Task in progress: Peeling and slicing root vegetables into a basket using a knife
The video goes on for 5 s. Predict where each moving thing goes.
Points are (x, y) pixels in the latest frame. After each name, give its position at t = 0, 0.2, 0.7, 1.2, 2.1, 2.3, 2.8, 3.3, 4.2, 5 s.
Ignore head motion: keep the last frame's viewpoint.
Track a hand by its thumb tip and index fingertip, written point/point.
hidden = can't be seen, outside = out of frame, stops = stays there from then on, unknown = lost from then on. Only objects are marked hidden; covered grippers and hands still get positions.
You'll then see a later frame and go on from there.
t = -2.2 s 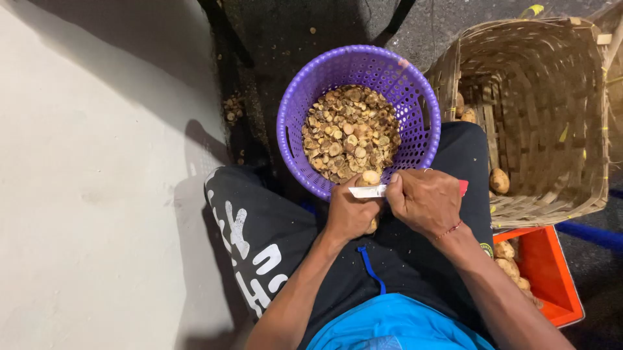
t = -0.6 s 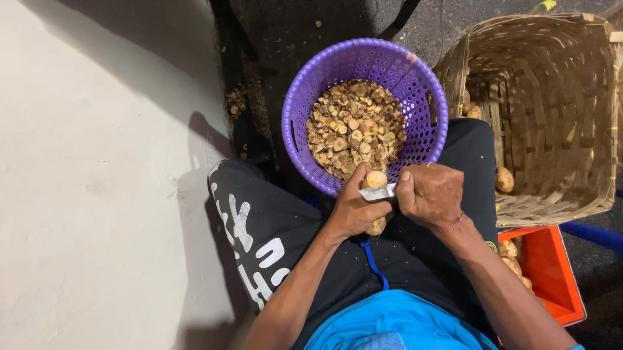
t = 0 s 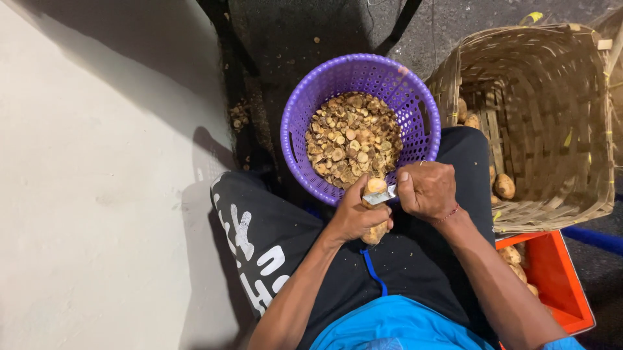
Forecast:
red utility knife: (396, 191) (434, 165) (412, 180) (397, 194) (401, 171) (399, 184) (434, 182) (449, 164) (400, 190) (398, 182)
long curved sweet potato: (375, 210) (368, 215) (373, 197) (375, 201) (350, 172) (353, 174) (386, 192) (359, 190) (366, 200) (365, 201)
left hand: (390, 214)/(383, 197) (390, 220)/(382, 203) (398, 200)/(386, 192) (387, 218)/(380, 210) (365, 172)/(345, 161) (368, 174)/(346, 164) (389, 197)/(381, 167) (381, 196)/(362, 175) (377, 209)/(375, 198) (377, 209)/(375, 193)
right hand: (402, 173)/(415, 194) (437, 152)/(455, 173) (417, 166)/(431, 192) (402, 176)/(417, 199) (400, 166)/(390, 183) (365, 181)/(374, 166) (395, 194)/(392, 158) (431, 143)/(429, 170) (393, 187)/(401, 189) (389, 182)/(399, 181)

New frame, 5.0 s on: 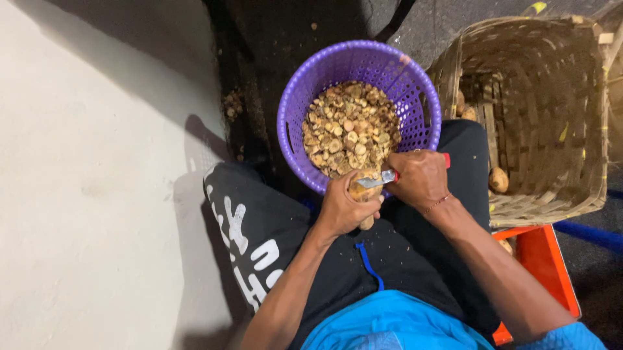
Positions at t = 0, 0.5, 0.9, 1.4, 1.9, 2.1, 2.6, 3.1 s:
red utility knife: (397, 174) (423, 169) (398, 187) (398, 182) (436, 153) (428, 165) (431, 184) (574, 193)
long curved sweet potato: (365, 193) (366, 193) (365, 192) (366, 193) (372, 198) (360, 183) (379, 175) (568, 152)
left hand: (377, 201)/(375, 186) (381, 203)/(380, 188) (375, 201)/(377, 184) (380, 200)/(378, 187) (387, 216)/(386, 195) (378, 183)/(372, 172) (373, 184)/(372, 156) (344, 171)/(345, 170)
right hand: (388, 174)/(398, 173) (414, 170)/(424, 172) (392, 183)/(403, 188) (391, 181)/(400, 183) (430, 156)/(440, 158) (414, 165)/(420, 167) (397, 179)/(392, 173) (578, 161)/(560, 164)

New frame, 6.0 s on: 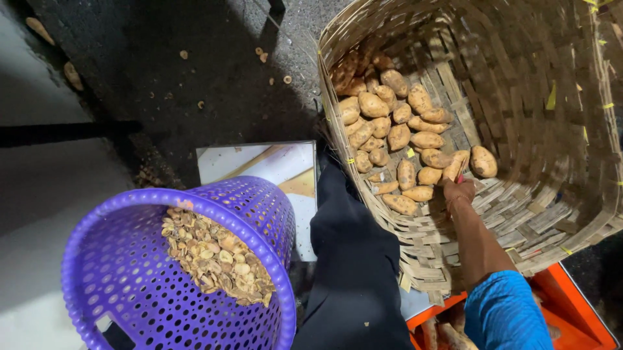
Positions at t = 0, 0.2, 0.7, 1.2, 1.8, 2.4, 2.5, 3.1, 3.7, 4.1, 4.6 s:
red utility knife: (460, 178) (462, 179) (453, 222) outside outside outside outside outside outside outside outside
plump tapered sweet potato: (455, 166) (453, 171) (441, 186) (384, 266) outside outside outside outside outside outside outside
right hand: (442, 178)/(457, 181) (440, 178)/(456, 188) (452, 190)/(450, 195) (404, 337)/(411, 345) outside outside outside outside outside outside outside

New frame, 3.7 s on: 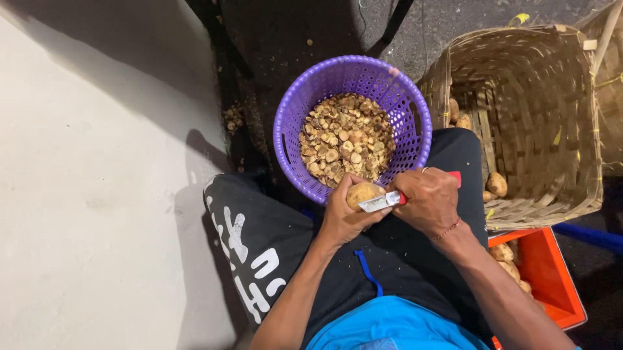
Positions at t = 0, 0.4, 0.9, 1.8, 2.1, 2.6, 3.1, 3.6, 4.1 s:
red utility knife: (404, 195) (425, 171) (403, 197) (432, 173) (439, 171) (432, 175) (430, 173) (411, 193) (403, 196)
plump tapered sweet potato: (365, 196) (368, 210) (364, 198) (364, 192) (360, 192) (356, 186) (357, 188) (366, 195) (370, 199)
left hand: (391, 212)/(370, 189) (392, 226)/(371, 199) (386, 215)/(368, 191) (385, 207)/(370, 173) (366, 194)/(363, 170) (358, 191)/(360, 171) (387, 205)/(370, 184) (386, 213)/(365, 192) (390, 213)/(367, 191)
right hand: (396, 187)/(402, 197) (420, 171)/(429, 179) (392, 191)/(398, 198) (425, 172)/(437, 183) (429, 170)/(440, 182) (421, 171)/(428, 186) (416, 163)/(426, 187) (402, 190)/(409, 193) (397, 192)/(408, 197)

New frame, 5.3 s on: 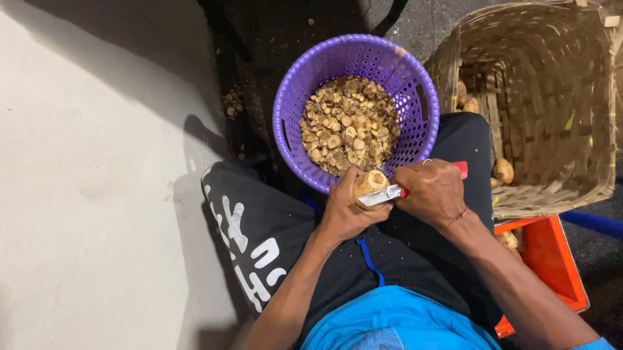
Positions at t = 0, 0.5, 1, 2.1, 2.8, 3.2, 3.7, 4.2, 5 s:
red utility knife: (406, 188) (406, 181) (436, 155) (449, 161) (455, 159) (455, 162) (470, 167) (469, 178) (399, 175)
plump tapered sweet potato: (371, 190) (371, 191) (368, 187) (343, 177) (349, 173) (342, 159) (336, 157) (345, 168) (360, 180)
left hand: (390, 206)/(370, 183) (390, 206)/(369, 182) (388, 203)/(365, 175) (332, 159)/(356, 158) (338, 160)/(349, 142) (343, 159)/(339, 137) (328, 158)/(329, 134) (374, 188)/(350, 160) (380, 203)/(366, 176)
right hand: (398, 188)/(409, 188) (398, 173)/(407, 181) (433, 154)/(441, 160) (452, 165)/(446, 149) (470, 157)/(453, 151) (467, 162)/(459, 151) (482, 152)/(466, 147) (475, 152)/(473, 184) (387, 169)/(397, 175)

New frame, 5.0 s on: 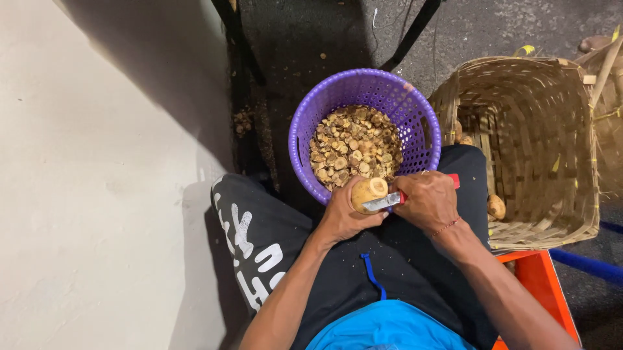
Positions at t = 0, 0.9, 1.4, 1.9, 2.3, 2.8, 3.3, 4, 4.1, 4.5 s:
red utility knife: (404, 195) (405, 194) (405, 189) (401, 188) (402, 186) (438, 173) (405, 201) (404, 199) (402, 197) (400, 193)
right hand: (393, 189)/(403, 195) (393, 188)/(403, 196) (397, 184)/(406, 190) (395, 188)/(403, 190) (396, 184)/(403, 186) (431, 177)/(441, 180) (397, 193)/(401, 201) (395, 194)/(401, 197) (396, 193)/(403, 199) (394, 192)/(401, 193)

